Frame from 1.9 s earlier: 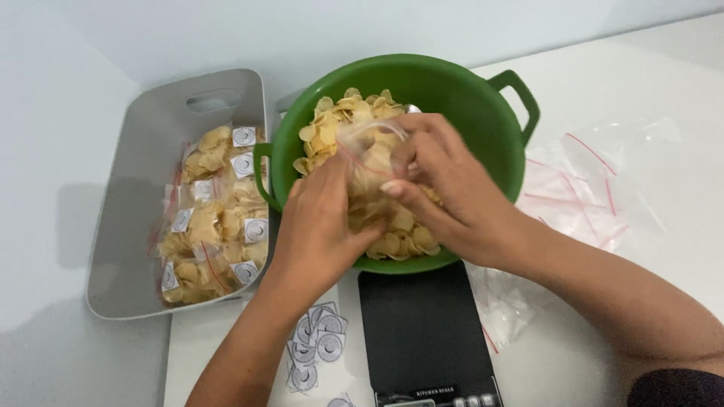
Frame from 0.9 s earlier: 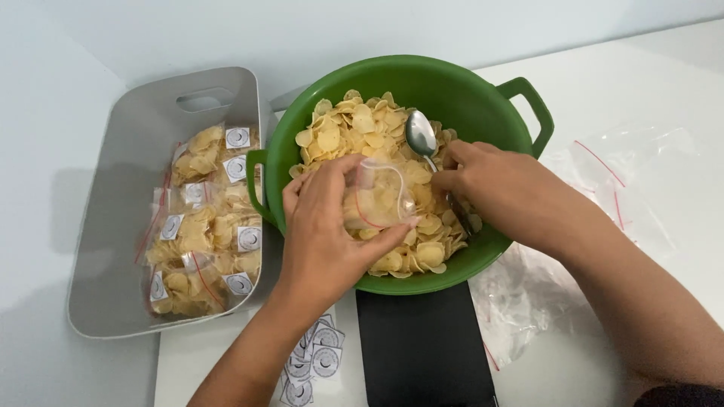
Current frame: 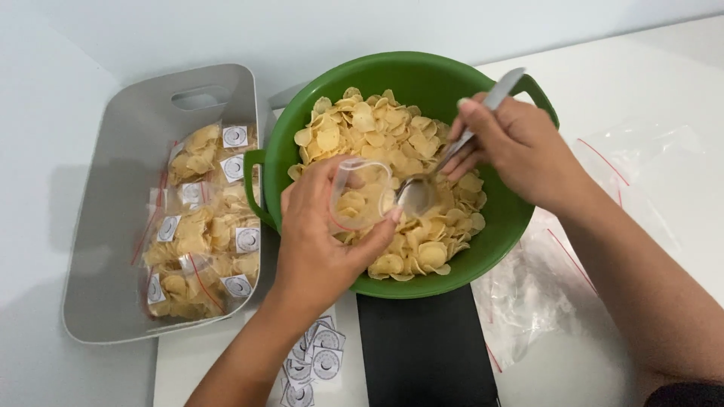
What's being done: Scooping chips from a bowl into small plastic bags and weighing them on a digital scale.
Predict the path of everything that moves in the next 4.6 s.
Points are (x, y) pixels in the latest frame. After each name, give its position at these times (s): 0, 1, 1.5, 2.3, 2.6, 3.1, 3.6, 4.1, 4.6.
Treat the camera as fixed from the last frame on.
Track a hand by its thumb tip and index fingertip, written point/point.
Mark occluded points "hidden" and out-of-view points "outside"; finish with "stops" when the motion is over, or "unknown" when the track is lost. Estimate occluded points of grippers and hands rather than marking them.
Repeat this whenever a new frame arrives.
small clear zip bag of chips: (361, 199) (341, 176) (379, 195) (373, 187) (373, 186) (365, 182) (370, 178) stops
metal spoon: (455, 147) (474, 134) (481, 133) (466, 121) (475, 120) (453, 151) (511, 103) (498, 98) (467, 157)
left hand: (395, 215)/(359, 164) (367, 188)/(332, 139) (406, 212)/(370, 153) (388, 199)/(361, 161) (388, 198)/(360, 160) (383, 198)/(351, 147) (384, 200)/(356, 145) (393, 191)/(363, 143) (392, 199)/(355, 152)
right hand: (463, 107)/(450, 143) (491, 93)/(472, 128) (491, 100)/(464, 143) (478, 87)/(453, 122) (484, 77)/(465, 124) (456, 105)/(444, 143) (545, 34)/(518, 82) (537, 38)/(505, 80) (477, 150)/(442, 156)

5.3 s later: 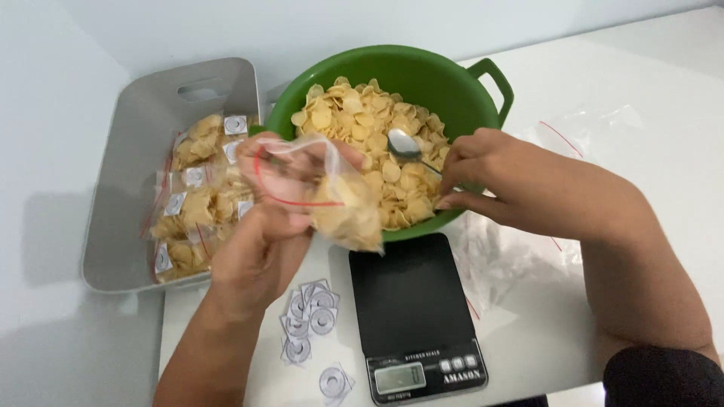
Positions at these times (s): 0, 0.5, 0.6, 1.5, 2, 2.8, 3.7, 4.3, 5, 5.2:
small clear zip bag of chips: (330, 198) (420, 298) (424, 298) (406, 308) (406, 308) (389, 306) (379, 137) (380, 151) (395, 150) (405, 143)
metal spoon: (432, 167) (442, 197) stops
left hand: (310, 223)/(289, 158) (414, 270)/(386, 281) (408, 275)/(383, 289) (341, 282)/(319, 306) (343, 285)/(322, 307) (339, 284)/(320, 314) (389, 172)/(336, 97) (362, 170)/(341, 177) (399, 201)/(383, 163) (395, 197)/(383, 162)
right hand: (446, 206)/(441, 203) (417, 320)/(408, 266) (414, 317)/(406, 263) (442, 277)/(452, 282) (437, 276)/(450, 282) (393, 330)/(370, 294) (393, 164)/(386, 114) (382, 162)/(380, 135) (393, 165)/(395, 145) (401, 156)/(386, 128)

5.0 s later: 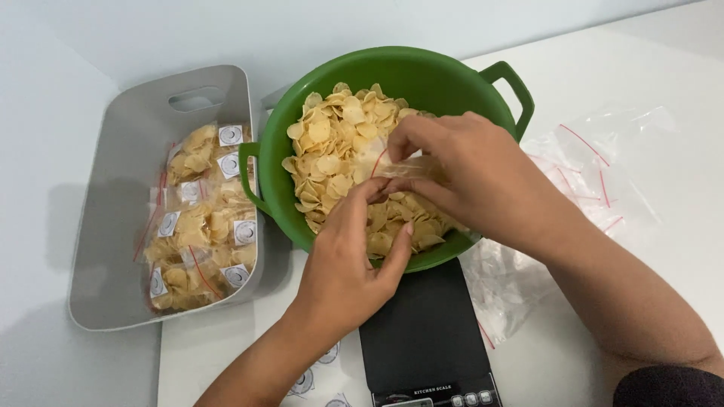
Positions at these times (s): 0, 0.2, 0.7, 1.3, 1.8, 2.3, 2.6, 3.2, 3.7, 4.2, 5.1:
small clear zip bag of chips: (402, 167) (412, 159) (418, 196) (425, 177) (400, 181) (409, 263) (414, 384) (445, 375) (428, 354) stops
left hand: (406, 227)/(387, 183) (401, 224)/(387, 182) (410, 239)/(394, 173) (415, 251)/(389, 163) (401, 230)/(364, 150) (385, 261)/(368, 226) (390, 364)/(390, 338) (392, 360)/(400, 353) (314, 332)/(298, 379) (299, 333)/(290, 376) (375, 346)/(337, 304)
right hand: (399, 185)/(402, 163) (408, 175)/(390, 144) (394, 164)/(401, 178) (399, 162)/(388, 111) (382, 188)/(385, 111) (392, 289)/(404, 218) outside/(446, 331) (460, 328)/(487, 325) (483, 312)/(481, 309) (534, 288)/(529, 292) (535, 263)/(533, 270)

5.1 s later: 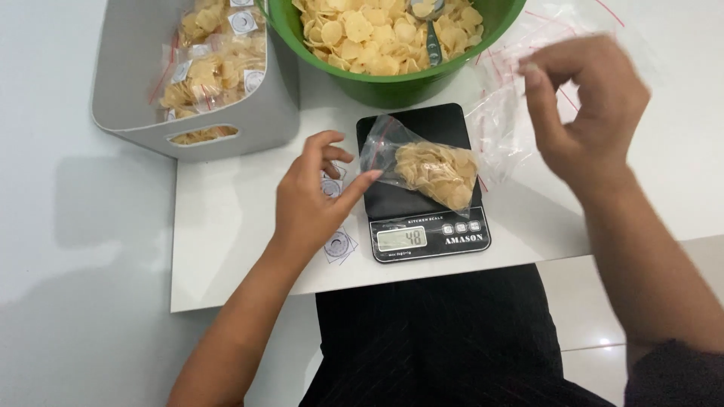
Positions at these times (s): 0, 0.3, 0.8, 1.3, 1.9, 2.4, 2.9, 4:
small clear zip bag of chips: (425, 167) (422, 169) (387, 119) (386, 134) (383, 132) (379, 135) (389, 117) (405, 127)
metal spoon: (431, 29) (431, 29) (431, 10) (452, 2) (495, 25) (501, 94) (499, 65) (446, 27)
left hand: (376, 177)/(342, 140) (365, 156)/(366, 158) (348, 107)/(368, 107) (360, 123)/(372, 114) (350, 102)/(365, 95) (346, 102)/(366, 100) (349, 103)/(375, 99) (352, 98)/(355, 81)
right hand: (536, 61)/(533, 78) (468, 31)/(460, 22) (443, 33)/(434, 33) (480, 43)/(451, 17) (537, 41)/(517, 34) (560, 107)/(539, 116) (586, 85)/(565, 111) (466, 44)/(462, 41)

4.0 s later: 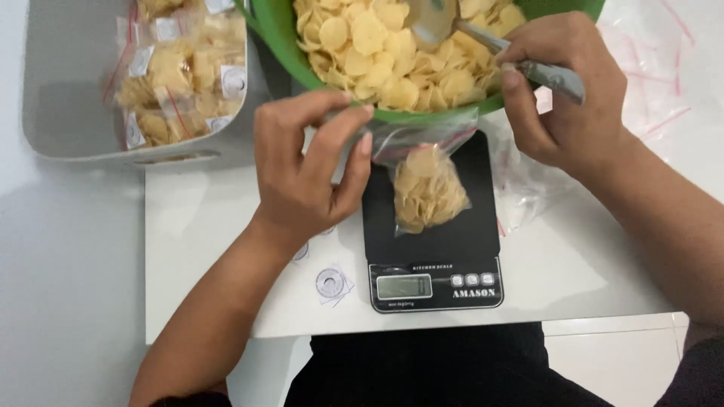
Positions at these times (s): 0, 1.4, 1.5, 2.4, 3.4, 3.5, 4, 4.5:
small clear zip bag of chips: (428, 179) (431, 190) (435, 185) (448, 195) (427, 203) (427, 203) (431, 206) (444, 214)
metal spoon: (496, 45) (559, 10) (551, 14) (508, 140) (550, 80) (550, 79) (553, 80) (559, 83)
left hand: (362, 134)/(367, 112) (415, 174)/(397, 178) (427, 172)/(406, 186) (414, 135)/(381, 168) (348, 156)/(345, 144) (350, 157)/(344, 146) (409, 196)/(389, 200) (422, 189)/(382, 225)
right hand: (516, 66)/(510, 58) (601, 6)/(575, 30) (597, 12)/(575, 28) (535, 170)/(534, 162) (568, 98)/(572, 96) (569, 95)/(570, 96) (569, 95)/(576, 93) (575, 95)/(576, 95)

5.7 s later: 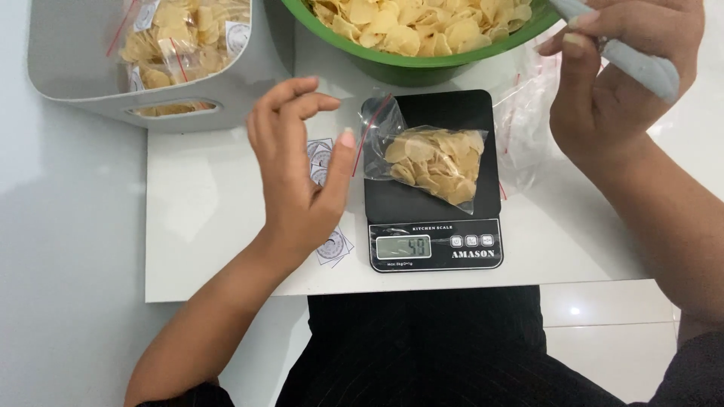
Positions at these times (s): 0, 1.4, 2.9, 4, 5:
small clear zip bag of chips: (428, 158) (389, 134) (415, 166) stops
metal spoon: (577, 14) (515, 3) stops
left hand: (344, 135)/(336, 107) (334, 106)/(329, 115) (364, 143)/(346, 172) (333, 123)/(340, 139) (353, 151)/(340, 153)
right hand: (584, 31)/(590, 26) (477, 166)/(490, 112) (467, 149)/(478, 105) (520, 100)/(516, 94) (605, 35)/(633, 20)

